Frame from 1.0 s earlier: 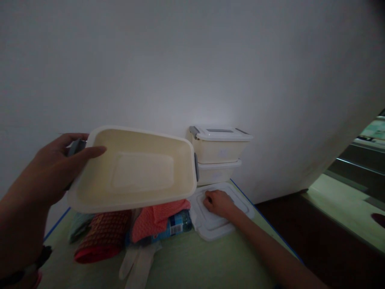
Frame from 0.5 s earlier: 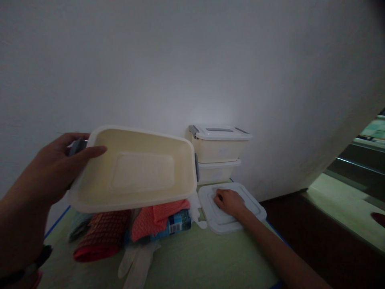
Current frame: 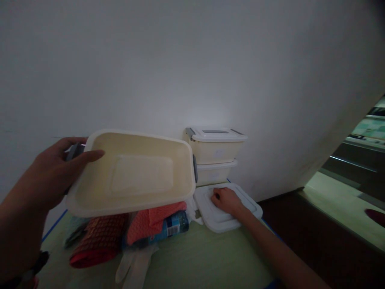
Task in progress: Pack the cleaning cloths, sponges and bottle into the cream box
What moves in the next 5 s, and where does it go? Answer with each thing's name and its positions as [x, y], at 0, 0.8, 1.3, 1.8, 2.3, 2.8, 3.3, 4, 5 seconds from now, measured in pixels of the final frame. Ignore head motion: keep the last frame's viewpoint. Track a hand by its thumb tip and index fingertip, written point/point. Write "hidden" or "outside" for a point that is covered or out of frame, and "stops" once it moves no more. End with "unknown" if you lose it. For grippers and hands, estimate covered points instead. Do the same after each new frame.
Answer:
open cream plastic box: [134, 173] [144, 174] [174, 174] [229, 189] [233, 191] [227, 191] [233, 192] stops
white box lid: [227, 207] [240, 223] [240, 223] [240, 223] [240, 223] [240, 223] [240, 223] hidden hidden
left hand: [105, 152]/[89, 144] [110, 154]/[103, 145] [118, 149]/[125, 148] [187, 172]/[187, 171] [200, 183]/[199, 176] [179, 188]/[178, 184] [128, 188]/[127, 183] [126, 198]/[130, 180] [110, 202]/[122, 188]
right hand: [212, 199]/[213, 196] [207, 174]/[197, 176] [224, 162]/[208, 163] [272, 176]/[254, 178] [267, 180]/[257, 185] [255, 180]/[253, 175] [152, 210]/[151, 202] [152, 179]/[158, 176] [153, 192]/[161, 179]

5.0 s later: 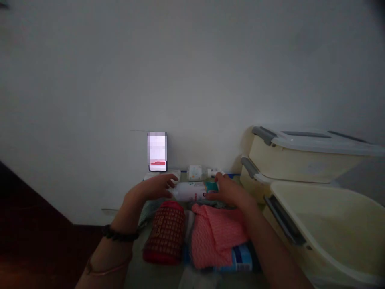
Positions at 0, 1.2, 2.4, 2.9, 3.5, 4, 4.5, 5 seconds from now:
pink cleaning cloth: [217, 234] [215, 238] [217, 202] [223, 184] [187, 169] [195, 184] [206, 169] [202, 166]
red patterned roll of bags: [165, 233] [162, 238] [161, 218] stops
white labeled bottle: [194, 191] [200, 199] stops
left hand: [170, 197]/[177, 183] [175, 233]/[174, 214] [177, 196]/[175, 187] [194, 206]/[202, 161] [156, 144]/[158, 139] [162, 148]/[164, 146] [169, 167]/[162, 137] [164, 150]/[159, 156]
right hand: [208, 196]/[214, 182] [206, 224]/[202, 206] [211, 173]/[217, 180] [240, 147]/[233, 151] [218, 162]/[210, 159] [225, 159]/[218, 167] [252, 154]/[275, 125] [250, 148]/[239, 156]

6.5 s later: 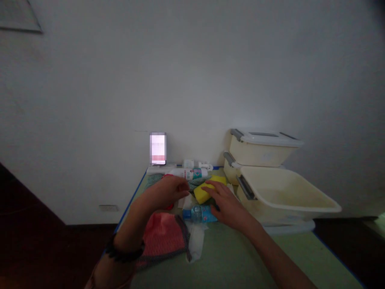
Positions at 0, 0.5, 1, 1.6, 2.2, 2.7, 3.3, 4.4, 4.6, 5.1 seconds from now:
gray-green cleaning cloth: [196, 184] [199, 183] [203, 183] [192, 163] [187, 167] [198, 167] [197, 157] [190, 186] [190, 163] [211, 180]
large yellow sponge: [203, 193] [209, 192] [212, 194] [207, 194] [215, 165] [217, 167] [219, 170] stops
small yellow sponge: [219, 180] [216, 177] [215, 176] [216, 166] hidden hidden hidden hidden hidden hidden
right hand: [215, 205]/[202, 190] [215, 182]/[213, 177] [213, 175]/[215, 171] [214, 190]/[214, 183] [225, 158]/[221, 154] [216, 178]/[213, 164] [198, 155]/[204, 155] [201, 172]/[199, 177] [212, 156]/[209, 157] [211, 149]/[215, 159]

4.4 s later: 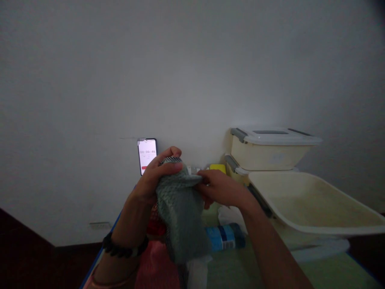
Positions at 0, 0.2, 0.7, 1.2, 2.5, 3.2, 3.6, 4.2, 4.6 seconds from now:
gray-green cleaning cloth: [182, 210] [183, 176] [212, 199] [200, 168] [197, 179] stops
blue plastic bottle: [223, 238] [223, 238] [223, 238] [223, 238] [223, 238] [223, 238] [223, 238] [223, 238] [221, 215]
white disposable glove: [186, 224] [186, 224] [186, 224] [186, 224] [200, 207] [199, 172] [195, 182] [191, 199] [182, 193]
left hand: [183, 167]/[176, 159] [177, 162]/[170, 140] [195, 197]/[196, 192] [168, 164]/[168, 157] unknown
right hand: [197, 186]/[196, 192] [210, 164]/[207, 165] [208, 156]/[214, 168] [215, 163]/[211, 162] [206, 194]/[201, 185] [213, 163]/[212, 171] [215, 159]/[216, 169] [211, 198]/[210, 199] unknown

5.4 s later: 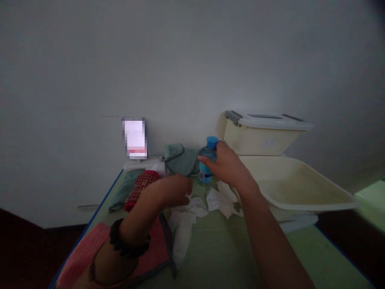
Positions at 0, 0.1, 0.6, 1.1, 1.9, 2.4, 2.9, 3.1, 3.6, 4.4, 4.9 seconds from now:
blue plastic bottle: [208, 161] [207, 164] [199, 169] [199, 168] [210, 193] [228, 210] stops
white disposable glove: [188, 204] [193, 207] [180, 191] [180, 189] [177, 191] [174, 199] [177, 186] [174, 185] [175, 190] [186, 181] [175, 174]
white disposable glove: [182, 234] [182, 234] [182, 234] [182, 234] [181, 231] [179, 233] [184, 223] [182, 215] [172, 207] [181, 204] [171, 201]
crumpled white wipe: [223, 200] [223, 200] [222, 202] [217, 224] [191, 188] [192, 194] [207, 175] [208, 176] [199, 221] stops
left hand: [183, 200]/[189, 196] [189, 211]/[195, 204] [202, 215]/[209, 195] [199, 218]/[202, 217] [180, 168]/[180, 169] [186, 177]/[186, 181] [183, 150]/[182, 151] [182, 149]/[180, 149] [190, 163]/[189, 164] [184, 160]/[189, 149] [183, 150]/[173, 153]
right hand: [201, 158]/[209, 152] [200, 162]/[207, 154] [195, 168]/[204, 147] [209, 173]/[211, 173] [195, 170]/[203, 173] [202, 189]/[197, 172] [206, 154]/[204, 159] [206, 163]/[202, 159] [184, 169]/[184, 171] [194, 156]/[196, 166] [192, 145]/[182, 149]

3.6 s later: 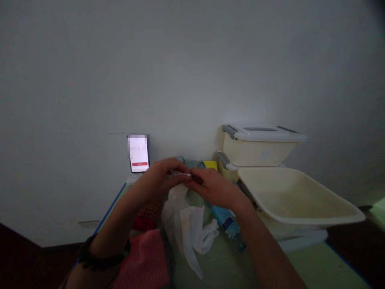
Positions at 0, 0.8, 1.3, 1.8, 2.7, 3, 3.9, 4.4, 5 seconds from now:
white disposable glove: [175, 205] [184, 196] [174, 190] [177, 192] [183, 195] [189, 193] [191, 199] [183, 219] [183, 219]
white disposable glove: [172, 222] [180, 219] [170, 216] [172, 218] [177, 218] [183, 217] [183, 216] hidden hidden
red patterned roll of bags: [146, 216] [146, 216] [146, 216] [146, 216] [146, 216] [146, 216] [146, 216] [145, 210] [175, 182]
left hand: [189, 178]/[189, 178] [183, 175]/[188, 163] [182, 165]/[173, 169] [184, 169]/[179, 165] [187, 170]/[183, 168] [182, 165]/[176, 164] [174, 181]/[172, 185] [159, 199]/[155, 192] [182, 178]/[181, 161]
right hand: [184, 183]/[184, 185] [193, 170]/[195, 181] [190, 161]/[182, 164] [189, 165]/[186, 171] [194, 165]/[190, 161] [198, 161]/[194, 158] [198, 174]/[192, 174] [185, 207]/[183, 198] [179, 198]/[184, 160]

